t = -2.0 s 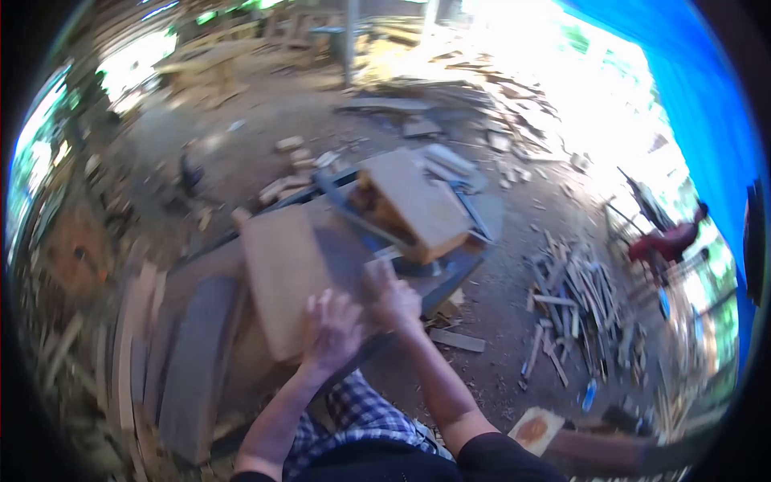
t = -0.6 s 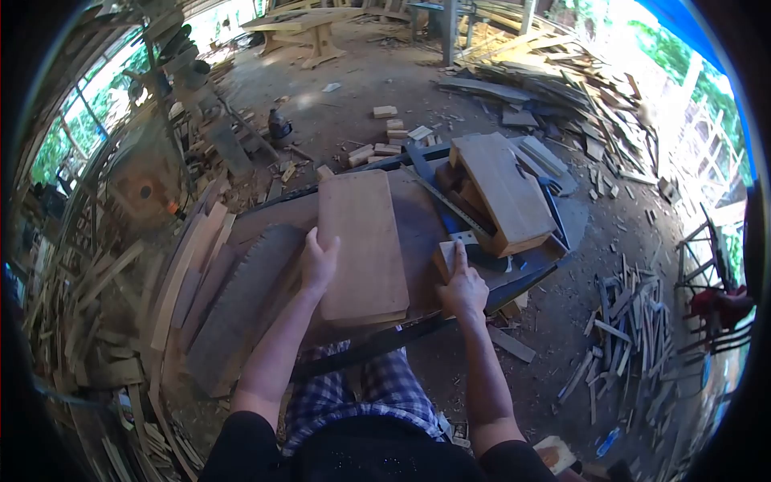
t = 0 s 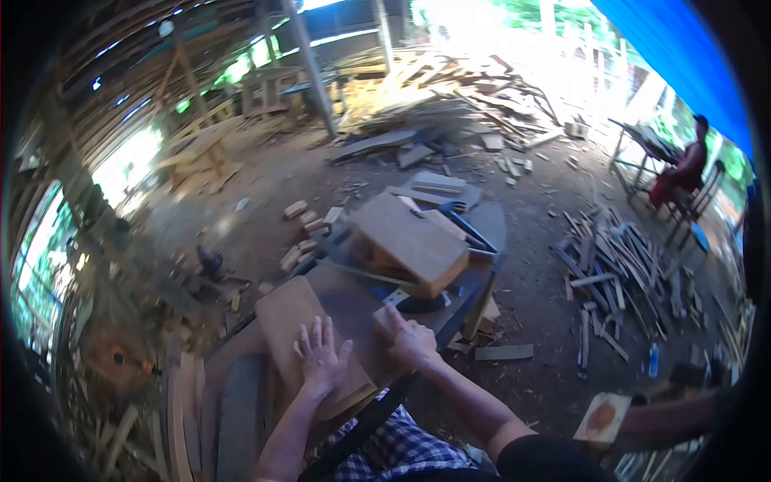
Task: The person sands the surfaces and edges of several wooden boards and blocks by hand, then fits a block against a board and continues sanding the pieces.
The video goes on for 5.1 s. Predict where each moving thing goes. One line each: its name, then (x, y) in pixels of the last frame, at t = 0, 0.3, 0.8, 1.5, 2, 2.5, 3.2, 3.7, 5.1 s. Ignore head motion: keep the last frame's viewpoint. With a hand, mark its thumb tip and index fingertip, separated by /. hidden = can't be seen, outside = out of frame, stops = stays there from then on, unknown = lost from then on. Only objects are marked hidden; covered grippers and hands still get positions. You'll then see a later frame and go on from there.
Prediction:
left hand: (350, 343)/(325, 318) (329, 311)/(306, 295) (351, 349)/(329, 323) unknown

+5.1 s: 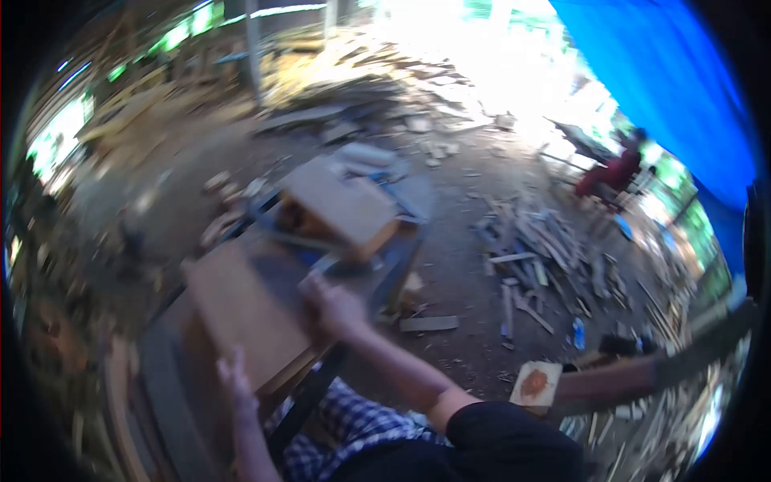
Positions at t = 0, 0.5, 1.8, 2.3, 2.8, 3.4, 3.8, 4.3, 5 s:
small wooden stool with rounded top: (247, 316) (254, 342) (247, 342) stops
wooden sanding block: (317, 295) (328, 284) (331, 278) (326, 283) (321, 288) (325, 283) (321, 284) (325, 284) (332, 301)
left hand: (233, 350)/(224, 356) (211, 367)/(213, 355) (298, 329)/(275, 297) (316, 348)/(305, 315) (326, 330)/(314, 315) (287, 280)/(280, 276) (281, 272)/(275, 276) (305, 302)/(281, 278) (283, 300)/(265, 281)
right hand: (326, 315)/(317, 272) (335, 309)/(333, 265) (336, 306)/(340, 262) (331, 309)/(333, 262) (323, 310)/(317, 266) (333, 306)/(323, 262) (328, 308)/(317, 267) (332, 306)/(322, 263) (329, 307)/(328, 261)

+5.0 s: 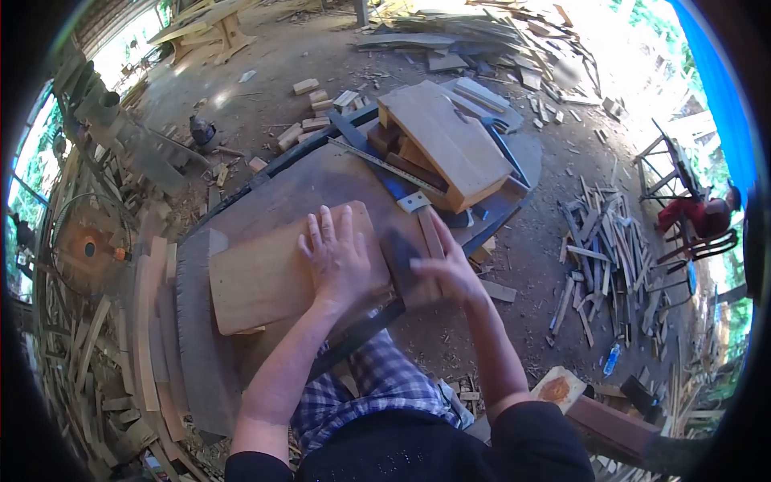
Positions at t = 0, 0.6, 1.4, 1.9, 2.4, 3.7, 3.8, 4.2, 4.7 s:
small wooden stool with rounded top: (299, 271) (280, 274) (271, 276) (291, 269) (287, 274) (279, 274) (281, 274) (290, 276) (289, 274)
wooden sanding block: (417, 255) (404, 215) (410, 232) (413, 275) (329, 182) (338, 235) (349, 274) (312, 197) (326, 181)
left hand: (357, 237)/(342, 209) (364, 239)/(345, 208) (361, 241)/(339, 212) (320, 226)/(305, 207) (307, 225)/(301, 219) (298, 226)/(291, 213) (293, 223)/(287, 209) (294, 227)/(290, 214) (300, 226)/(297, 221)
right hand: (411, 263)/(424, 205) (397, 230)/(404, 182) (410, 252)/(411, 203) (405, 302)/(422, 220) (339, 200)/(316, 152) (351, 255)/(318, 201) (366, 293)/(328, 238) (323, 221)/(299, 168) (332, 204)/(315, 155)

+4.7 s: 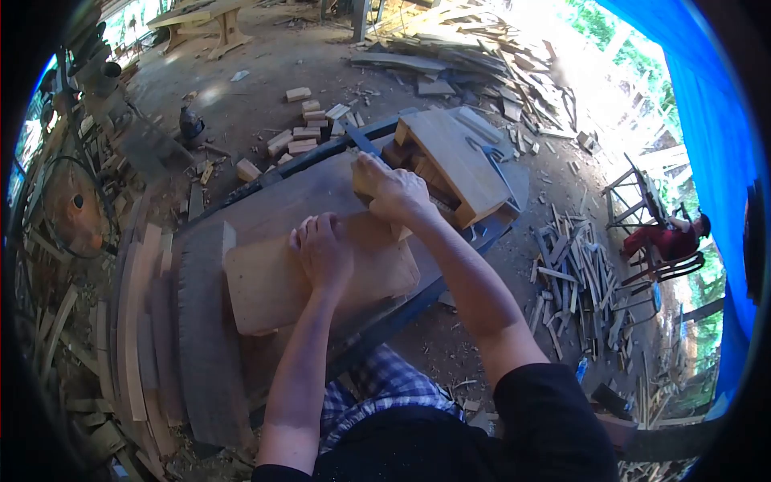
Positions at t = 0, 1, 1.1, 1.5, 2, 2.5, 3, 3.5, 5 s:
small wooden stool with rounded top: (320, 272) (316, 266) (321, 271) (313, 269) (313, 267) (310, 274) (304, 274) (304, 270) (474, 284)
wooden sanding block: (373, 186) (399, 230) (374, 192) (408, 258) (407, 264) (386, 234) (376, 200) (364, 184) (436, 245)
left hand: (338, 226)/(333, 221) (342, 221)/(335, 214) (339, 223)/(332, 216) (340, 221)/(332, 213) (339, 224)/(332, 212) (336, 226)/(330, 214) (337, 223)/(330, 214) (336, 224)/(327, 212) (636, 339)/(673, 300)
right hand: (378, 208)/(365, 160) (410, 253)/(390, 201) (383, 212)/(365, 162) (423, 287)/(400, 228) (425, 291)/(398, 239) (403, 259)/(379, 203) (388, 223)/(368, 172) (372, 197)/(354, 150) (441, 258)/(439, 222)

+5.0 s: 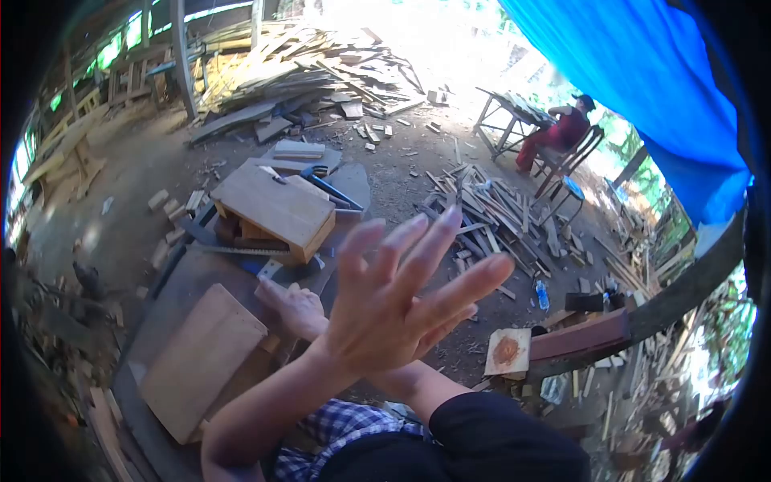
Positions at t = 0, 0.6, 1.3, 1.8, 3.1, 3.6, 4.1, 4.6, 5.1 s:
small wooden stool with rounded top: (202, 361) (202, 361) (202, 361) (204, 365) (205, 361) (206, 360) (205, 346) stops
left hand: (471, 310)/(485, 242) (447, 316)/(457, 260) (360, 199)/(322, 126) (250, 300)/(217, 282) (242, 375)/(235, 370) (236, 343)/(242, 333) (227, 377)/(232, 368) (234, 384)/(238, 372) (257, 386)/(234, 382)
right hand: (287, 305)/(265, 276) (285, 302)/(264, 275) (282, 306)/(276, 285) (286, 316)/(283, 279) (287, 316)/(282, 278) (288, 316)/(283, 279) (285, 309)/(283, 279) (286, 317)/(282, 276) (290, 313)/(284, 272)

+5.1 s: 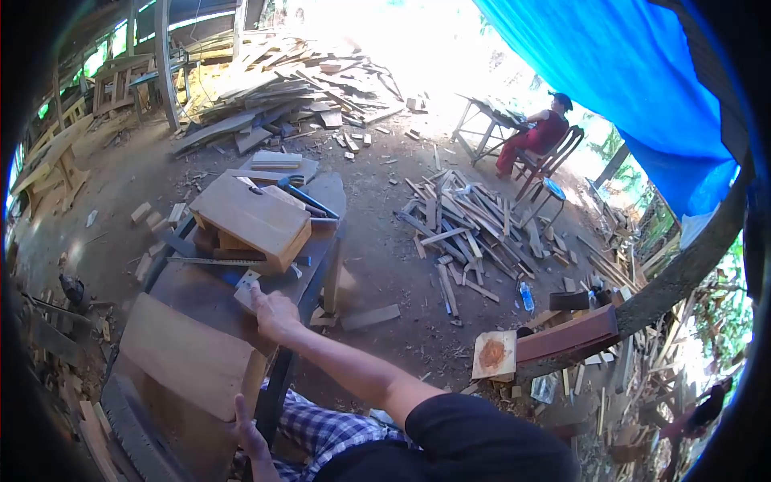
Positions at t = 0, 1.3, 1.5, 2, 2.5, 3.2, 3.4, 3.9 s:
left hand: (237, 395)/(216, 393) (241, 390)/(225, 389) (238, 387)/(222, 391) (240, 393)/(229, 395) (237, 395)/(226, 390) (243, 392)/(223, 397) (237, 395)/(223, 399) (255, 391)/(225, 389)

